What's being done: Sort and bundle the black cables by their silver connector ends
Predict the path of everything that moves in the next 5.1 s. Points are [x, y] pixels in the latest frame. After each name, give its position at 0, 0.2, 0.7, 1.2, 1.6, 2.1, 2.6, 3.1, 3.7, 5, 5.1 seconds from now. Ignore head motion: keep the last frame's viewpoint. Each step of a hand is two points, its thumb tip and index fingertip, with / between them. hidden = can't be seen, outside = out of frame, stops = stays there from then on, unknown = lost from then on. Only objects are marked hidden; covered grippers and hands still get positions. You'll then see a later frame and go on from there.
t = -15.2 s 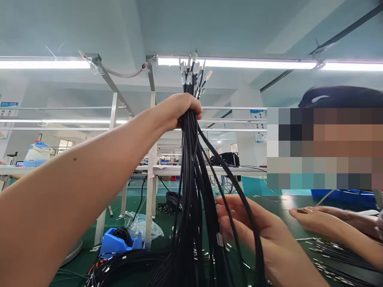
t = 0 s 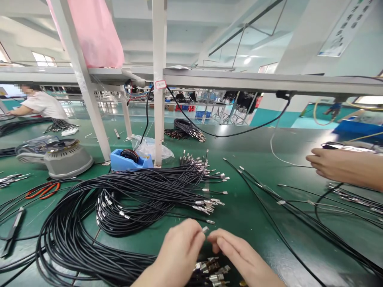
bundle of black cables with silver connectors: [75, 249] [73, 253] [71, 248] [69, 245] [68, 248] [66, 246] [66, 245] [67, 248] [66, 248] stops
left hand: [200, 233]/[199, 246] [194, 252]/[198, 249] [211, 255]/[210, 268] [212, 256]/[205, 267] [188, 264]/[190, 257] [192, 257]/[185, 262] [194, 246]/[188, 256] [183, 274]/[181, 267] [182, 253]/[180, 262] [188, 255]/[188, 255] [190, 259]/[189, 266]
right hand: [214, 240]/[213, 253] [220, 260]/[212, 264] [223, 250]/[231, 268] unknown

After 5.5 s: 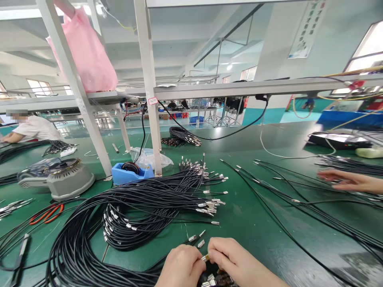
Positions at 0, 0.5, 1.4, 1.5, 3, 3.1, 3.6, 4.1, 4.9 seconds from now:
bundle of black cables with silver connectors: [78, 259] [77, 259] [79, 264] [79, 264] [77, 268] [78, 266] [78, 270] [77, 266] [80, 263]
left hand: [198, 260]/[201, 275] [205, 255]/[204, 271] [201, 274]/[205, 276] [205, 272]/[207, 273] [200, 236]/[204, 255] [189, 221]/[193, 235] [196, 256]/[200, 249] [197, 262]/[203, 259] [196, 234]/[196, 248]
right hand: [208, 249]/[220, 265] [206, 245]/[220, 263] [216, 250]/[222, 263] [216, 250]/[222, 265] [209, 237]/[214, 254] [211, 243]/[210, 256] [217, 260]/[209, 263] [216, 255]/[220, 266] [219, 250]/[225, 264]

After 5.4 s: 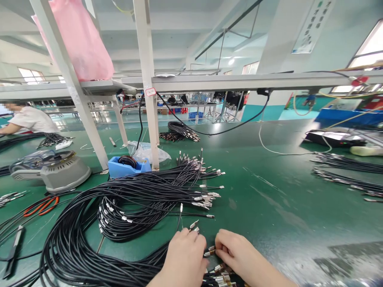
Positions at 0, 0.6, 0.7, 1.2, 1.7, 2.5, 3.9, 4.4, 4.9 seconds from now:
bundle of black cables with silver connectors: [73, 254] [75, 251] [76, 249] [77, 247] [77, 250] [75, 258] [78, 249] [80, 247] [78, 249]
left hand: [201, 253]/[202, 244] [204, 250]/[204, 257] [204, 248]/[203, 259] [211, 255]/[211, 267] [207, 236]/[204, 250] [188, 253]/[188, 268] [200, 257]/[200, 263] [206, 252]/[202, 261] [193, 219]/[193, 215]
right hand: [221, 247]/[221, 255] [219, 241]/[225, 255] [219, 242]/[225, 258] [223, 251]/[228, 266] [218, 246]/[221, 261] [200, 242]/[206, 256] [216, 251]/[220, 271] [213, 245]/[218, 263] [239, 266]/[230, 268]

